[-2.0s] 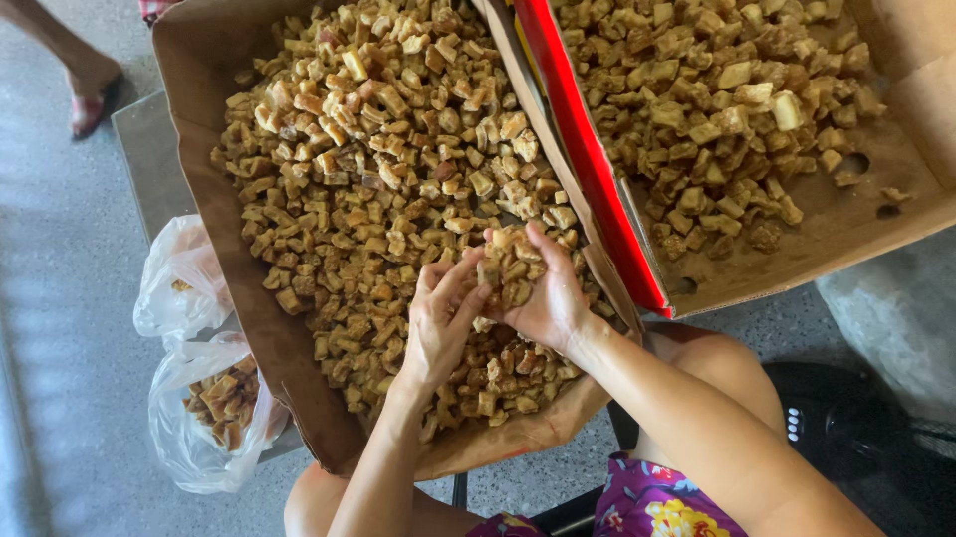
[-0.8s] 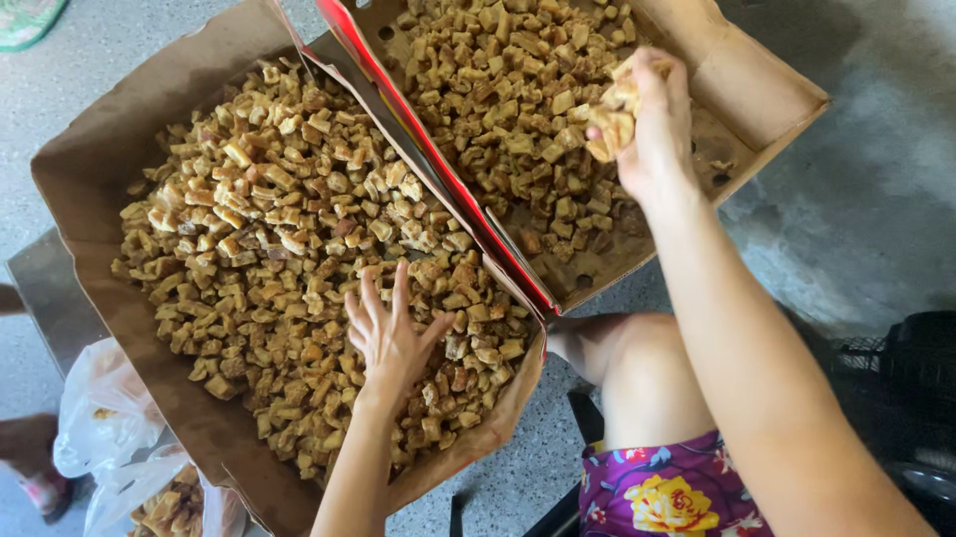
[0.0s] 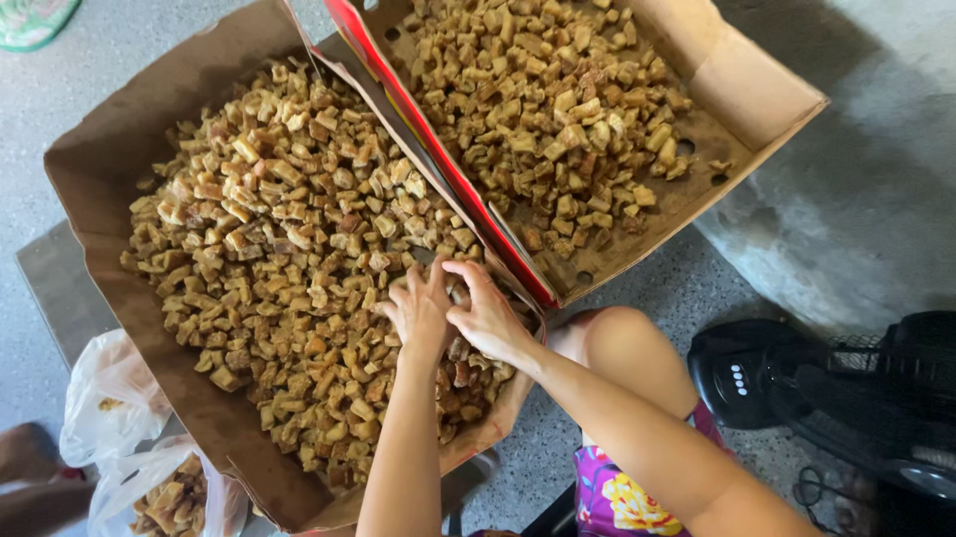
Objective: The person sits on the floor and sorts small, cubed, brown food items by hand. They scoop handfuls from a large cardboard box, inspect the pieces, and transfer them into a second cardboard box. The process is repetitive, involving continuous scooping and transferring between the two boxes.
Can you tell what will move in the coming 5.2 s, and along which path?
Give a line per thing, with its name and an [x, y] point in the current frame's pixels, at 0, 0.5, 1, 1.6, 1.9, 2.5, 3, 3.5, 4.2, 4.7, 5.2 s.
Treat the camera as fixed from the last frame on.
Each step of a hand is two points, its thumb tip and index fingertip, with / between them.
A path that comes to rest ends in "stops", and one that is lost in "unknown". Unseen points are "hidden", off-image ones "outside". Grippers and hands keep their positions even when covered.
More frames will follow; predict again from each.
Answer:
handful of brown food cubes: hidden hidden hidden [459, 289] [470, 294] [463, 292] [457, 294] [459, 298] [475, 303] stops
left hand: [461, 309]/[437, 256] [458, 306]/[439, 273] [444, 318]/[434, 284] [439, 282]/[434, 254] [453, 281]/[462, 261] [463, 290]/[451, 262] [449, 294]/[442, 282] [427, 292]/[444, 288] [420, 302]/[430, 289] [439, 307]/[433, 289] [436, 303]/[453, 291]
right hand: [455, 311]/[449, 265] [464, 328]/[447, 281] [468, 335]/[448, 288] [496, 263]/[465, 269] [509, 264]/[461, 275] [491, 273]/[460, 273] [471, 285]/[459, 283] [484, 280]/[463, 283] [499, 271]/[479, 295] [501, 277]/[469, 273] [499, 280]/[467, 269]

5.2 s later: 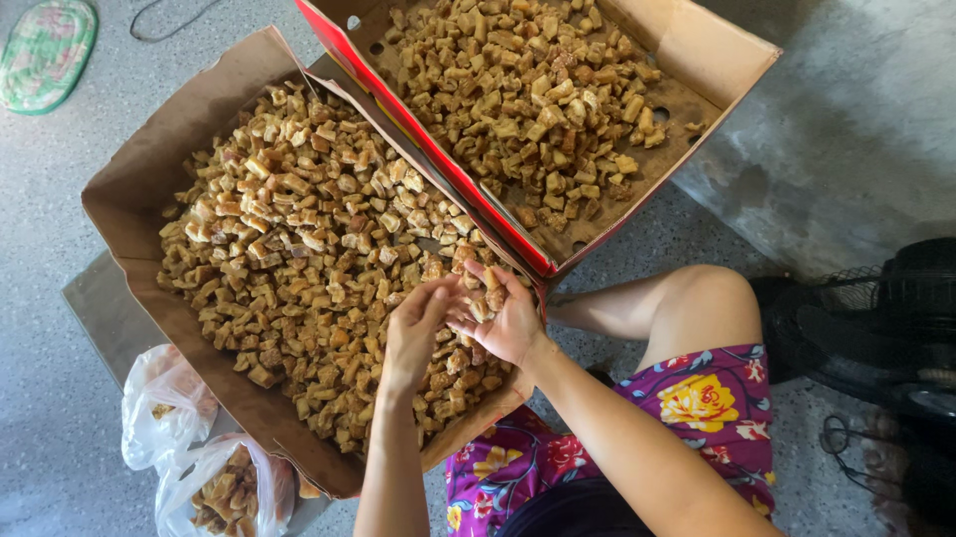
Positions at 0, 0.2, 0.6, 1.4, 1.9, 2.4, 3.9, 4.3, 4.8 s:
handful of brown food cubes: [481, 297] [478, 296] [487, 302] [490, 301] [487, 303] [485, 306] [477, 313] [481, 310] [558, 147]
left hand: [441, 293]/[456, 282] [428, 272]/[441, 258] [442, 274]/[431, 258] [489, 263]/[478, 231] [440, 293]/[436, 284] [423, 310]/[413, 299] [447, 331]/[418, 293] [455, 349]/[427, 300] [456, 344]/[418, 295]
right hand: [499, 270]/[468, 263] [498, 270]/[470, 269] [500, 274]/[483, 285] [505, 270]/[490, 279] [507, 273]/[482, 268] [506, 275]/[478, 271] [493, 276]/[466, 284] [476, 265]/[456, 272] [552, 116]/[549, 99]

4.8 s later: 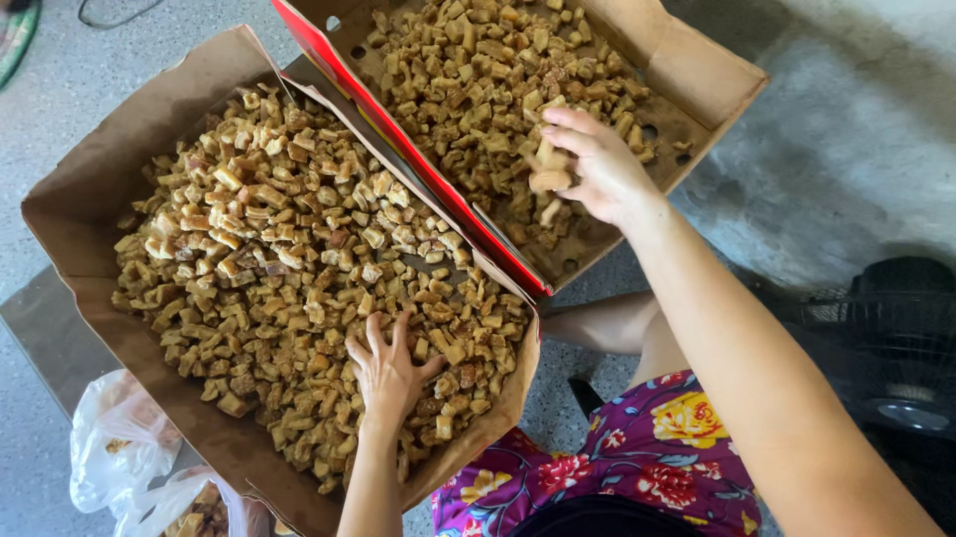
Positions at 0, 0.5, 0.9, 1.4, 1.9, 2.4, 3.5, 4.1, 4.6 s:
handful of brown food cubes: hidden hidden hidden [416, 331] [419, 330] [426, 315] [440, 316] [445, 314] [438, 322]
left hand: [441, 360]/[401, 310] [431, 354]/[415, 323] [396, 332]/[391, 306] [375, 311]/[384, 290] [364, 311]/[371, 290] [443, 369]/[403, 332] [380, 344]/[370, 304] [381, 384]/[364, 348] [398, 332]/[387, 287]
right hand: [545, 129]/[540, 110] [499, 190]/[499, 176] [440, 277]/[433, 270] [439, 282]/[402, 301] [444, 288]/[407, 305] [471, 271]/[421, 281] [454, 279]/[430, 281] [457, 275]/[434, 281] [458, 277]/[417, 287]

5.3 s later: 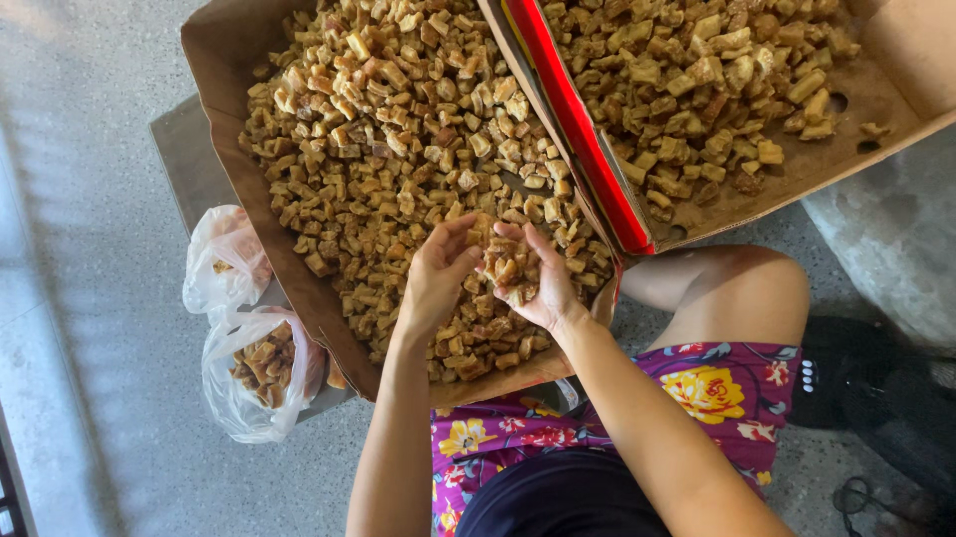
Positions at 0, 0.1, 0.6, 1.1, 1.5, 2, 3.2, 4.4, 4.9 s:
handful of brown food cubes: [509, 265] [508, 267] [506, 277] [509, 269] [509, 280] [525, 271] [542, 229] hidden hidden
left hand: [479, 246]/[473, 212] [477, 250]/[481, 223] [490, 261]/[491, 237] [493, 263]/[489, 235] [493, 262]/[489, 234] [516, 255]/[511, 243] [438, 298]/[384, 266] [507, 341]/[455, 285] [418, 254]/[425, 249]
right hand: [533, 227]/[500, 231] [529, 232]/[498, 237] [515, 246]/[493, 240] [517, 245]/[499, 238] [517, 246]/[498, 245] [538, 234]/[525, 234] [565, 179]/[540, 188] [563, 313]/[504, 266] [558, 187]/[516, 191]

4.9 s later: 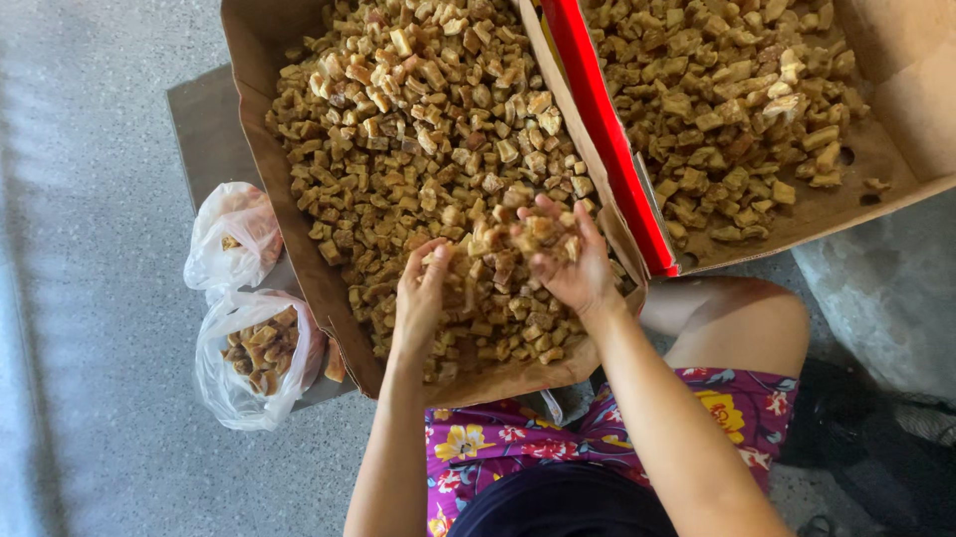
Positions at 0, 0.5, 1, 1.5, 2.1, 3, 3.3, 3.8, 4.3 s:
handful of brown food cubes: [544, 237] [541, 253] [546, 259] [523, 263] [546, 245] [537, 262] [524, 271] [527, 288] [539, 271]
left hand: [439, 252]/[443, 248] [476, 232]/[476, 220] [537, 277]/[538, 251] [503, 263]/[510, 268] [528, 261]/[526, 248] [519, 275]/[522, 248] [491, 247]/[486, 239] [505, 245]/[495, 245] [524, 255]/[518, 241]
right hand: [583, 201]/[542, 201] [586, 207]/[529, 206] [595, 211]/[522, 208] [551, 233]/[512, 234] [590, 214]/[545, 214] [562, 218]/[516, 219] [543, 232]/[508, 235] [527, 244]/[507, 254] [572, 217]/[513, 222]

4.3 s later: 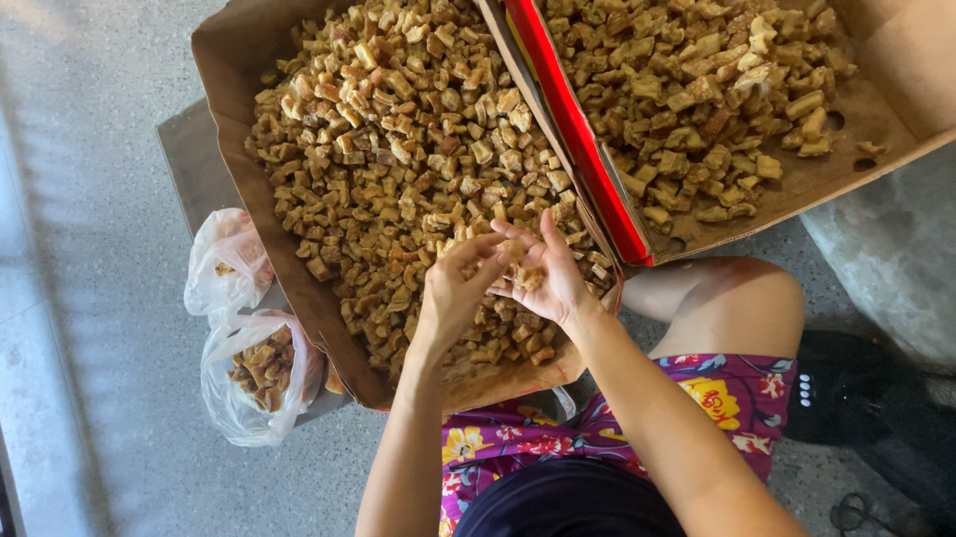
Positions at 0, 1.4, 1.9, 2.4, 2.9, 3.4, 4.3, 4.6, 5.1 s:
handful of brown food cubes: [524, 270] [541, 251] [536, 252] [526, 267] [546, 247] [542, 250] [514, 275] [524, 262] [529, 253]
left hand: [504, 255]/[499, 242] [461, 240]/[440, 214] [472, 274]/[469, 261] [513, 238]/[515, 211] [475, 252]/[471, 230] [487, 284]/[481, 261] [466, 251]/[478, 238] [506, 271]/[509, 251] [500, 282]/[463, 238]
right hand: [551, 213]/[495, 223] [565, 204]/[533, 215] [566, 209]/[527, 208] [550, 211]/[508, 220] [566, 209]/[548, 209] [554, 214]/[539, 206] [518, 245]/[502, 240] [532, 231]/[509, 224] [537, 224]/[521, 215]

